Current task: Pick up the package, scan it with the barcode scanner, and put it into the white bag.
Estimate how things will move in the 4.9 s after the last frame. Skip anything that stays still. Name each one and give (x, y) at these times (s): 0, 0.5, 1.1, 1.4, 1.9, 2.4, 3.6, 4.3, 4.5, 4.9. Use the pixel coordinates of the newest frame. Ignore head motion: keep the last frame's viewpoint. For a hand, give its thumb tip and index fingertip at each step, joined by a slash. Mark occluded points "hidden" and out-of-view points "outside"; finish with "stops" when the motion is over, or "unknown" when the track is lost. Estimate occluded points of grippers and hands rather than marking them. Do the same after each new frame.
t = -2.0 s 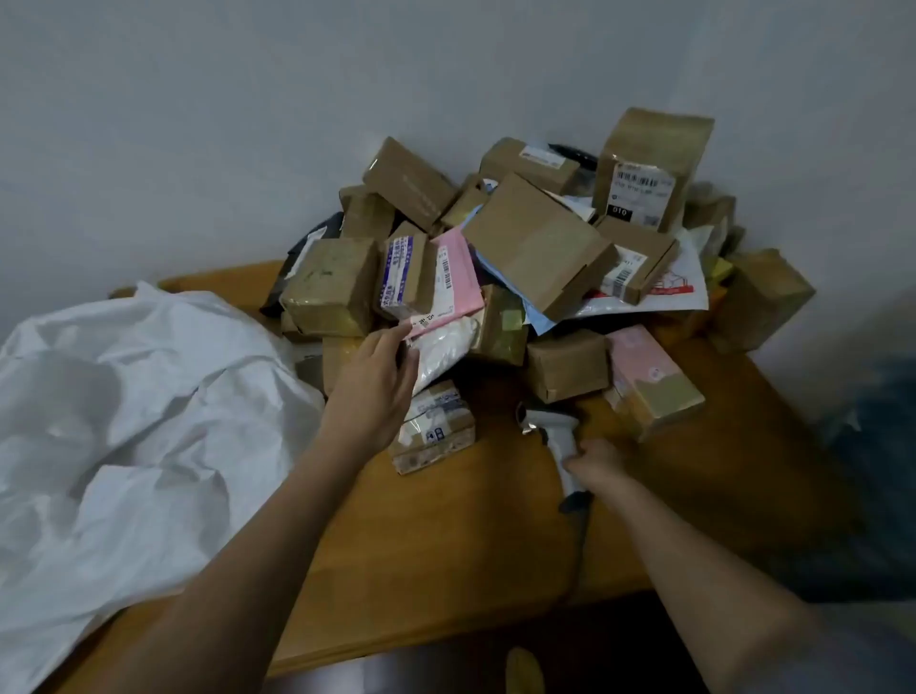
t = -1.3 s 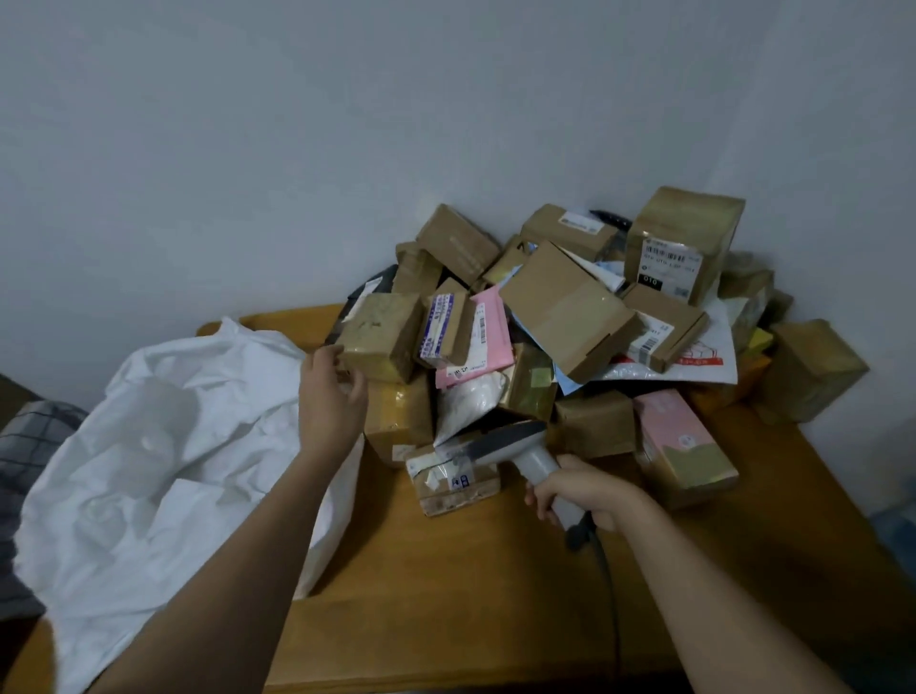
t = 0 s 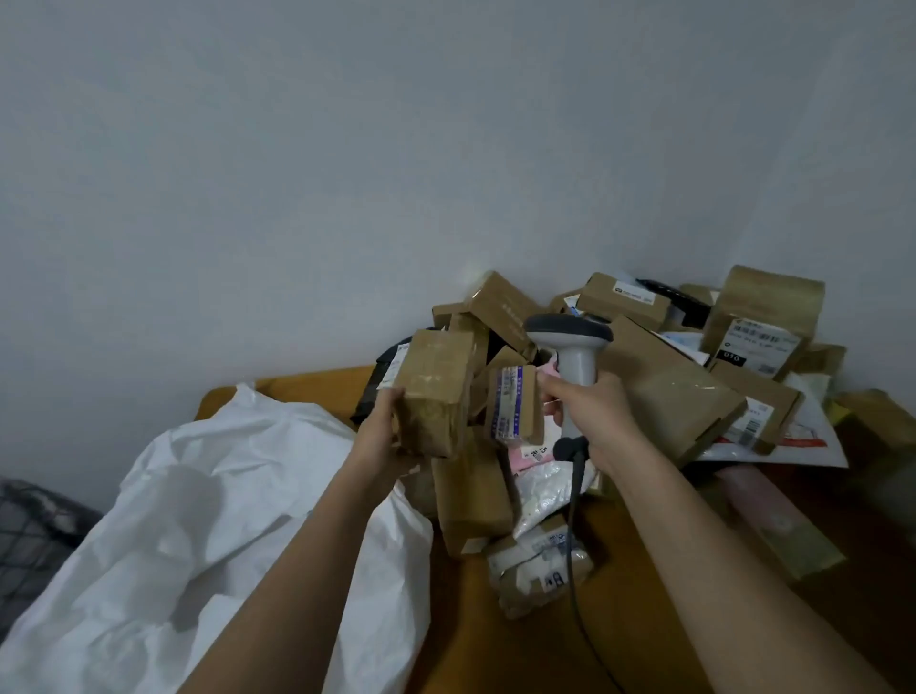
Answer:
gray barcode scanner: (574, 365) (562, 298) (545, 328) (520, 384) (541, 352) (532, 307) (472, 296) (465, 355) (507, 369) (567, 404)
glossy taped box with red-marked label: (435, 391) (466, 341) (436, 467) (454, 469) (446, 379) (392, 390) (320, 401) (200, 541) stops
larger brown cardboard box: (472, 497) (472, 497) (472, 497) (472, 497) (472, 497) (472, 497) (472, 497) (472, 497) (472, 497) (468, 467)
left hand: (400, 386)/(414, 397) (416, 378)/(445, 374) (432, 420)/(385, 356) (451, 401)/(397, 339) (465, 441)/(438, 419) (407, 422)/(390, 424) (333, 433)/(327, 446) (314, 509)/(279, 507) (418, 484)/(378, 469) (521, 501)/(438, 466)
right hand: (540, 379)/(550, 384) (504, 317)/(535, 298) (519, 379)/(523, 336) (502, 450)/(491, 396) (490, 369)/(505, 363) (530, 295)/(519, 334) (464, 274)/(453, 316) (456, 340)/(454, 364) (500, 358)/(497, 383) (560, 390)/(557, 414)

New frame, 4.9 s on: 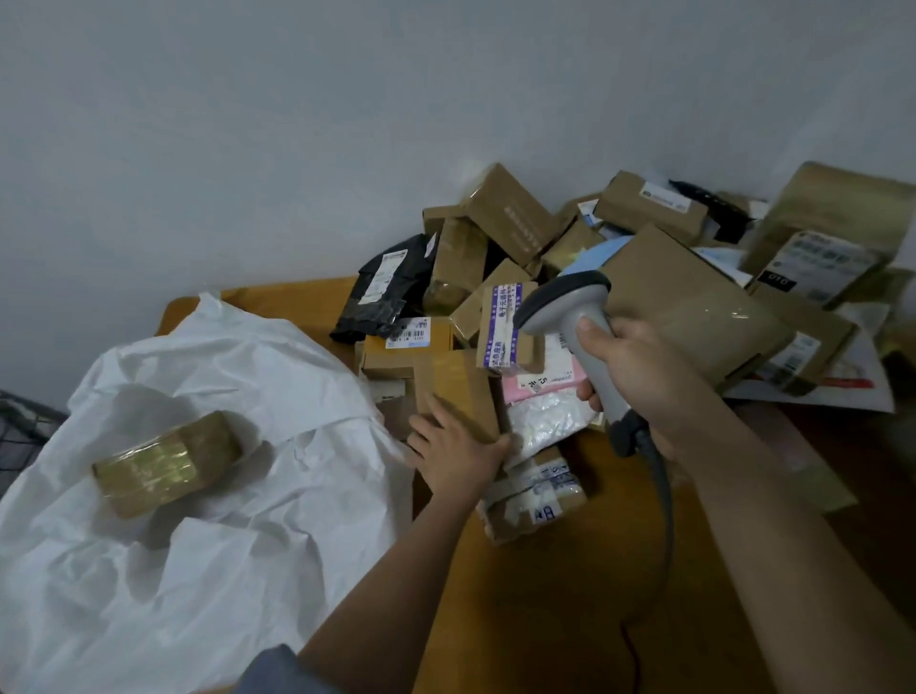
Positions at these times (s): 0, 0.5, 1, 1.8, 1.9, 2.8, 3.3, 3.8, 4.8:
gray barcode scanner: (584, 335) (560, 260) (573, 247) (582, 304) (575, 308) (568, 256) (518, 218) (528, 175) (381, 371)
larger brown cardboard box: (458, 401) hidden hidden hidden hidden (387, 451) (299, 396) (299, 382) (136, 523)
left hand: (515, 436)/(426, 395) (391, 367)/(336, 360) (391, 399)/(280, 276) (364, 390)/(424, 322) (360, 394)/(419, 328) (343, 368)/(323, 351) (291, 356)/(267, 379) (286, 359)/(266, 385) (116, 530)/(45, 534)
right hand: (577, 318)/(570, 347) (556, 240)/(544, 275) (535, 215)/(547, 249) (520, 273)/(518, 294) (512, 281)/(512, 300) (522, 245)/(529, 275) (507, 190)/(486, 272) (517, 141)/(489, 243) (346, 400)/(365, 378)

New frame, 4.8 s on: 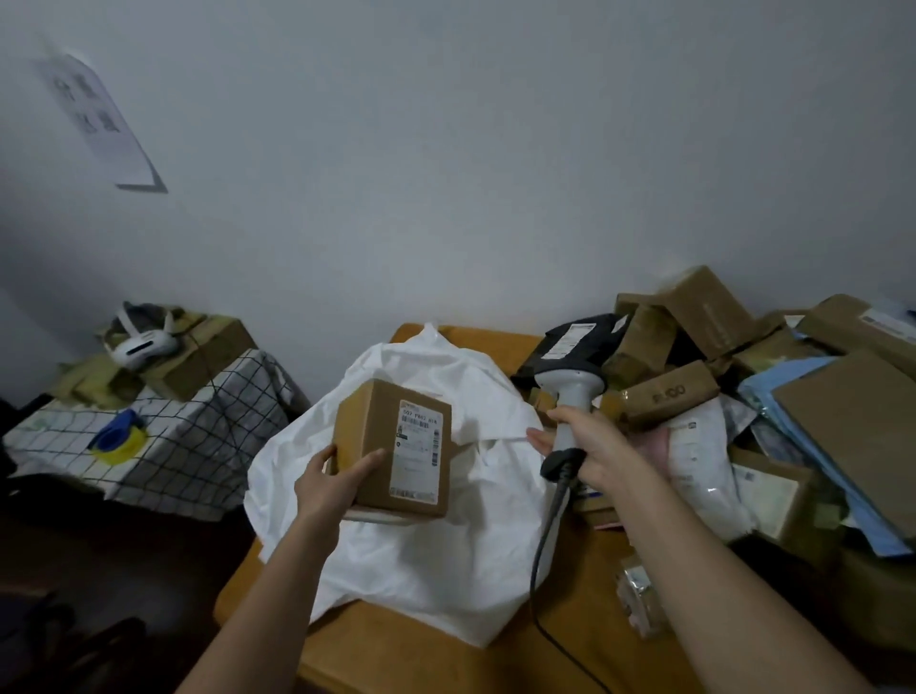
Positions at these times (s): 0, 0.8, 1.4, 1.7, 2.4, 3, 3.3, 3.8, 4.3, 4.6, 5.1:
gray barcode scanner: (571, 403) (577, 388) (686, 383) (796, 377) (837, 393) (860, 375) (874, 376) (890, 376) (838, 347) (854, 337) (787, 333)
larger brown cardboard box: (394, 448) (433, 424) (440, 473) (434, 467) stops
pink mailer envelope: (651, 446) (651, 446) (651, 446) (651, 446) (649, 459) (749, 379) (749, 387) (673, 391) (621, 381) (613, 382) (552, 371)
left hand: (382, 448)/(336, 439) (432, 421)/(396, 388) (482, 417)/(463, 407) (619, 409)/(617, 391) (643, 439)/(645, 455) (712, 413)/(719, 406) (716, 407)/(707, 379) (638, 406)/(638, 399) (601, 403)/(596, 398) (594, 404)/(590, 401) (521, 391)/(507, 379)
right hand: (541, 416)/(554, 407) (547, 397)/(563, 386) (657, 396)/(667, 384) (760, 394)/(769, 382) (803, 404)/(814, 392) (811, 351)/(830, 374) (806, 390)/(850, 383) (846, 363)/(847, 383) (841, 337)/(804, 370) (865, 323)/(820, 366) (784, 319)/(755, 358)

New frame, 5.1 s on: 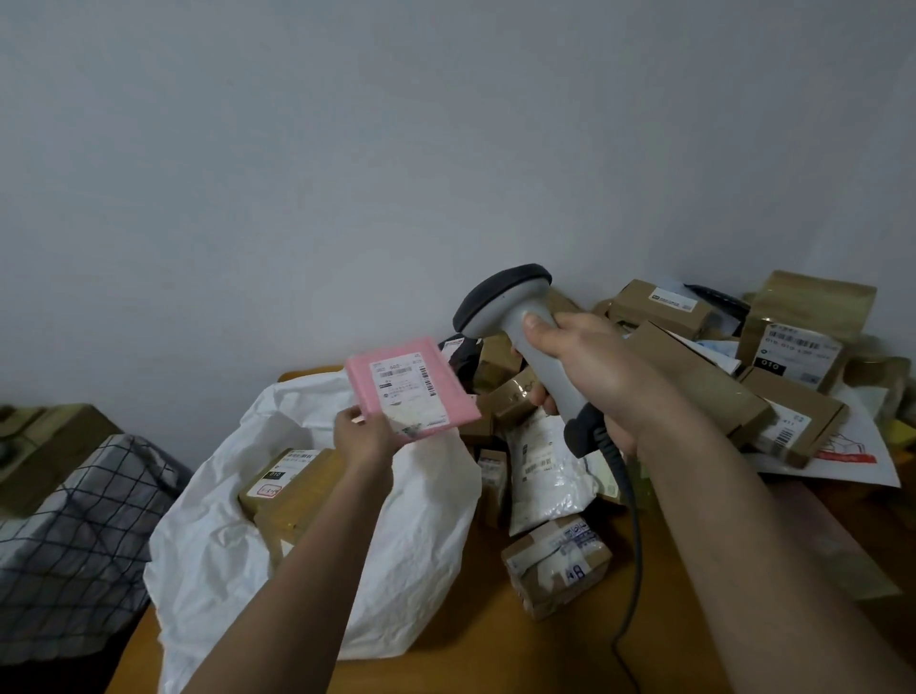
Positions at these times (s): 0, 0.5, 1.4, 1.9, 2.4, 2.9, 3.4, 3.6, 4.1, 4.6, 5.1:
gray barcode scanner: (528, 323) (510, 341) (613, 344) (625, 344) (617, 346) (551, 337) (541, 323) (535, 320) (498, 352) (580, 381) (673, 429)
pink mailer envelope: (411, 391) (308, 470) (304, 464) stops
small flat box with purple-printed tape: (491, 484) (491, 484) (499, 475) (502, 427) (503, 371) (459, 365) (448, 376) (441, 376) (347, 451) (355, 480) (355, 480)
left hand: (375, 417)/(364, 408) (330, 468)/(315, 476) (501, 501)/(514, 444) (517, 450)/(497, 395) (493, 387)/(488, 383) (461, 393)/(462, 386) (451, 408)/(449, 400) (442, 408)/(441, 400) (330, 453)/(319, 455) (481, 445)/(483, 430) (559, 604)/(541, 526)
right hand: (522, 313)/(515, 348) (501, 326)/(499, 348) (610, 331)/(598, 354) (615, 332)/(609, 352) (594, 351)/(599, 355) (552, 319)/(535, 355) (541, 306)/(527, 346) (535, 304)/(518, 346) (497, 333)/(488, 362) (578, 365)/(568, 397) (671, 405)/(665, 433)

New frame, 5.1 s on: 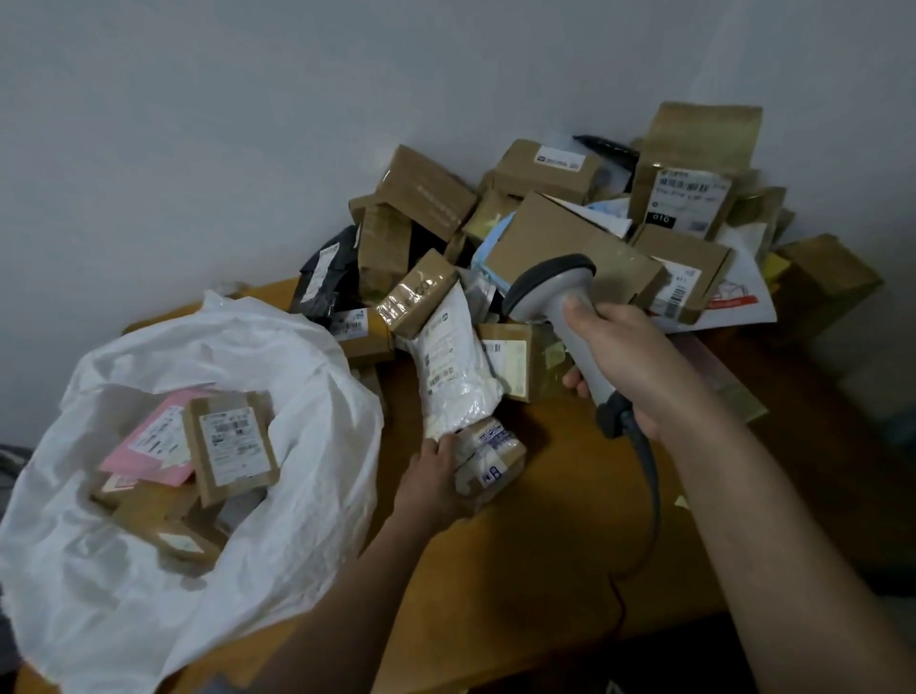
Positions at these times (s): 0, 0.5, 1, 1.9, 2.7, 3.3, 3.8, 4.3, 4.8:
gray barcode scanner: (570, 318) (516, 250) (487, 207) (455, 342) (494, 306) (437, 235) (409, 202) (275, 201) (182, 257)
small taped box with blue handwriting: (484, 461) (472, 385) (388, 300) (412, 437) (408, 327) (349, 331) (331, 321) (277, 329) (133, 363)
left hand: (483, 505)/(457, 435) (452, 426)/(425, 383) (350, 330)/(354, 329) (382, 363)/(365, 329) (397, 391)/(392, 372) (347, 366)/(339, 371) (329, 360)/(327, 368) (267, 364)/(269, 376) (103, 399)/(112, 412)
right hand: (566, 290)/(562, 325) (515, 224)/(505, 264) (454, 194)/(466, 231) (430, 415)/(448, 364) (437, 325)/(457, 331) (436, 215)/(420, 262) (403, 179)/(395, 255) (261, 179)/(275, 254) (164, 243)/(194, 302)

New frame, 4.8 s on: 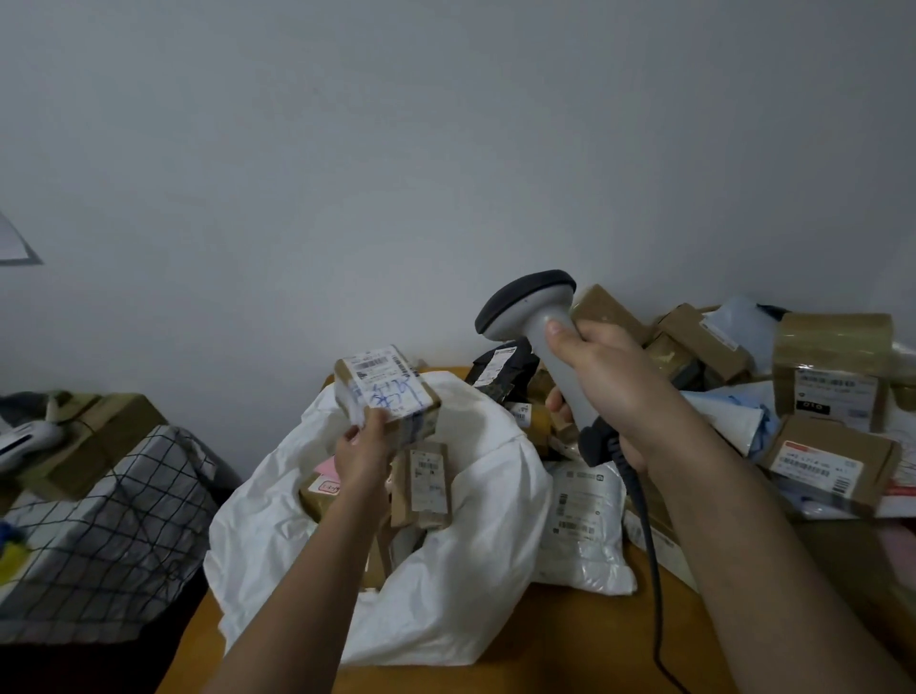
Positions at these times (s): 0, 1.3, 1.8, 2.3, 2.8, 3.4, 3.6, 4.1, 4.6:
gray barcode scanner: (548, 329) (780, 403) (765, 444) (729, 461) (703, 469) (714, 432) (708, 413) (664, 411) (701, 392)
small taped box with blue handwriting: (386, 395) (374, 427) stops
white plastic mailer: (582, 525) (609, 500) (660, 504) (660, 504) (643, 530) (673, 523) (710, 493) (690, 504) (675, 461)
left hand: (380, 412)/(368, 425) (634, 549)/(625, 524) (653, 665)/(633, 605) (640, 647)/(623, 579) (586, 612)/(529, 604) (591, 584)/(581, 570) (582, 511)/(588, 515) (593, 414)/(594, 399) (612, 474)/(600, 450)
right hand: (547, 319)/(538, 356) (783, 393)/(762, 415) (765, 437)/(749, 459) (727, 454)/(721, 482) (699, 462)/(697, 493) (704, 428)/(698, 444) (683, 440)/(692, 422) (636, 445)/(655, 406) (662, 405)/(684, 398)

